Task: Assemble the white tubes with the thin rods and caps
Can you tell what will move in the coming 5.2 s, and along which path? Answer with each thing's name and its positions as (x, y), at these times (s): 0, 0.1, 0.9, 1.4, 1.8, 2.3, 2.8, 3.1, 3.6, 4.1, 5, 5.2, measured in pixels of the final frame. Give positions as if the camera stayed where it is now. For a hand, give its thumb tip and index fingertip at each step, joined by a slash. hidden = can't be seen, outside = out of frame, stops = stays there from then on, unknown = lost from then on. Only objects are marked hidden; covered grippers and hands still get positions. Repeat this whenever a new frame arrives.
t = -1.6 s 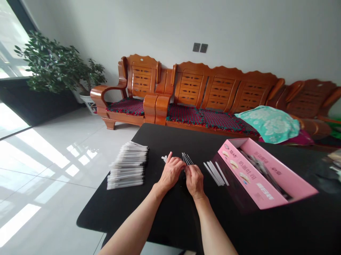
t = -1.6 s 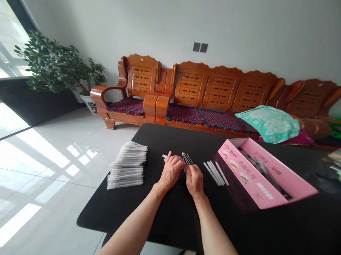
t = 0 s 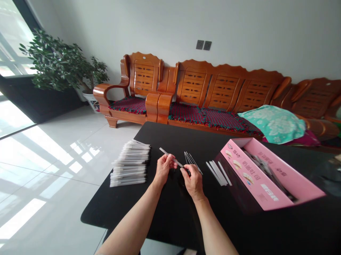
translucent white pen tube: (172, 157) (172, 157) (171, 158) (171, 158) (170, 157) (166, 156) (160, 153) (166, 154) (177, 162) (180, 167) stops
thin pen refill rod: hidden hidden hidden hidden hidden (180, 163) (195, 165) stops
left hand: (173, 154)/(175, 158) (173, 155)/(175, 158) (173, 155)/(174, 158) (173, 155)/(174, 158) (172, 154)/(173, 157) (167, 153)/(170, 156) (160, 151)/(162, 152) (167, 152)/(170, 154) (173, 155)/(177, 152) (176, 157)/(180, 160) stops
right hand: (184, 169)/(183, 169) (185, 169)/(183, 170) (183, 169)/(183, 168) (184, 168)/(182, 169) (184, 169)/(184, 170) (187, 169)/(186, 167) (197, 167)/(195, 166) (201, 168)/(198, 170) (185, 170)/(182, 167) (182, 169)/(177, 172) (182, 169)/(178, 175) (181, 169)/(177, 171)

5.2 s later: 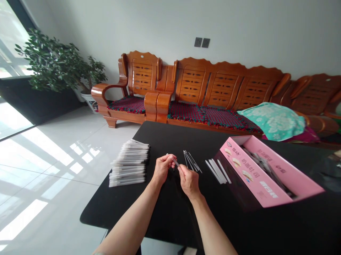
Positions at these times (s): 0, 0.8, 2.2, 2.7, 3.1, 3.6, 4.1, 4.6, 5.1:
translucent white pen tube: (178, 166) (178, 167) (210, 170) hidden hidden hidden hidden hidden hidden
small white end cap: (173, 160) (173, 161) (167, 156) (167, 157) hidden hidden hidden hidden hidden
left hand: (174, 156)/(176, 158) (174, 156)/(176, 159) (169, 159)/(167, 155) (167, 157)/(168, 156) (142, 157)/(143, 158) (136, 163)/(138, 161) stops
right hand: (179, 168)/(176, 170) (178, 168)/(175, 168) (213, 170)/(210, 169) (209, 166)/(207, 165) stops

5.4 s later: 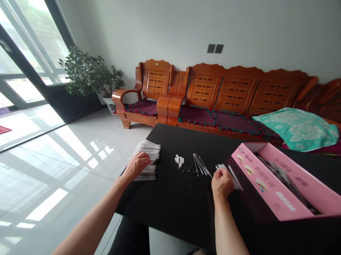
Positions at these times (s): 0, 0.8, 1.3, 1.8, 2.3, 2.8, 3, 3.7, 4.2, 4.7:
translucent white pen tube: (143, 164) (150, 165) (178, 164) (176, 160) (176, 160) (175, 159) (176, 160) (176, 159) (171, 157) (171, 157)
left hand: (150, 162)/(151, 163) (160, 165)/(162, 165) (187, 168)/(190, 168) (179, 158)/(181, 162) (178, 158)/(180, 162) (178, 158)/(180, 162) (179, 158)/(180, 162) (179, 158)/(180, 162) (176, 156)/(178, 160) (176, 156)/(177, 159)
right hand: (219, 172)/(219, 169) (209, 168)/(208, 167) (191, 170)/(190, 176) (188, 172)/(185, 171) (187, 172)/(185, 173) (186, 171)/(186, 171) (186, 171)/(187, 170) (186, 171)/(187, 171) (190, 171)/(190, 171) (190, 171)/(190, 169)

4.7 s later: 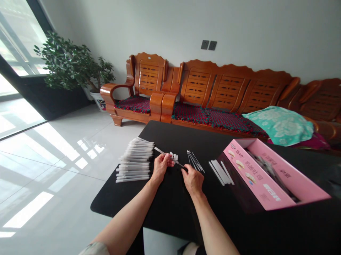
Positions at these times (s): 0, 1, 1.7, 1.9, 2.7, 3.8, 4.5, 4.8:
translucent white pen tube: (165, 154) (176, 160) (179, 166) (179, 166) (178, 167) (181, 168) stops
thin pen refill rod: (181, 165) (198, 162) (198, 162) (198, 162) hidden hidden hidden hidden
small white end cap: hidden (168, 151) (171, 153) (171, 154) (172, 157) (173, 158) (175, 161) (174, 161)
left hand: (170, 154)/(171, 156) (179, 163)/(180, 162) (175, 157)/(178, 158) (174, 158)/(179, 159) (173, 156)/(177, 160) (175, 157)/(179, 161) (176, 158)/(180, 162) (174, 157)/(177, 160)
right hand: (184, 168)/(184, 166) (185, 166)/(184, 163) (184, 168)/(176, 173) stops

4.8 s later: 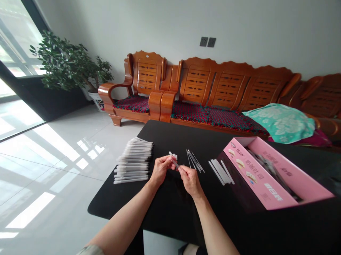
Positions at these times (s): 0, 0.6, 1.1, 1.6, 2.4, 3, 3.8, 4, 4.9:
translucent white pen tube: (180, 169) (181, 171) (200, 164) (213, 170) hidden hidden hidden hidden hidden
translucent white pen tube: hidden hidden (130, 181) (130, 181) (130, 181) (131, 182) (173, 157) (176, 156) (171, 156)
small white end cap: (173, 161) (174, 162) (171, 158) (169, 159) (167, 163) (166, 163) hidden hidden hidden
left hand: (173, 157)/(177, 160) (173, 157)/(177, 161) (175, 158)/(175, 155) (171, 160)/(169, 158) (166, 165)/(168, 163) (143, 182)/(143, 182) (179, 163)/(183, 163) (177, 161)/(179, 157) (173, 155)/(174, 158)
right hand: (180, 169)/(177, 173) (181, 169)/(176, 175) (200, 164)/(199, 160) (215, 169)/(213, 168) (205, 165)/(205, 167) (205, 165)/(206, 168) (187, 168)/(183, 172) (187, 167)/(185, 170) (182, 169)/(180, 169)

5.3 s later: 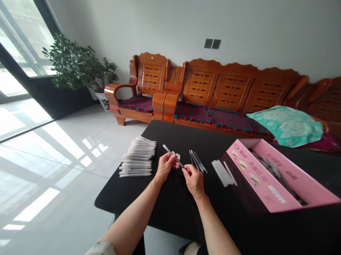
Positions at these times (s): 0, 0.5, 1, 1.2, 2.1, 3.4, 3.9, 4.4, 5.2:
translucent white pen tube: (174, 156) (173, 156) (174, 156) (173, 156) (173, 156) (170, 155) (165, 152) (180, 162) (180, 166)
thin pen refill rod: hidden hidden hidden hidden hidden (181, 165) (199, 162) stops
left hand: (176, 154)/(177, 158) (176, 154)/(177, 157) (176, 155)/(177, 158) (176, 154)/(177, 157) (176, 155)/(177, 158) (175, 154)/(175, 157) (169, 152)/(171, 153) (179, 159)/(182, 154) (176, 156)/(179, 160)
right hand: (184, 168)/(183, 169) (184, 168)/(183, 167) (184, 168)/(183, 169) (183, 169)/(183, 167) (184, 169)/(183, 169) (185, 168)/(183, 167) (204, 167)/(203, 169) (185, 168)/(182, 172) (182, 168)/(179, 173)

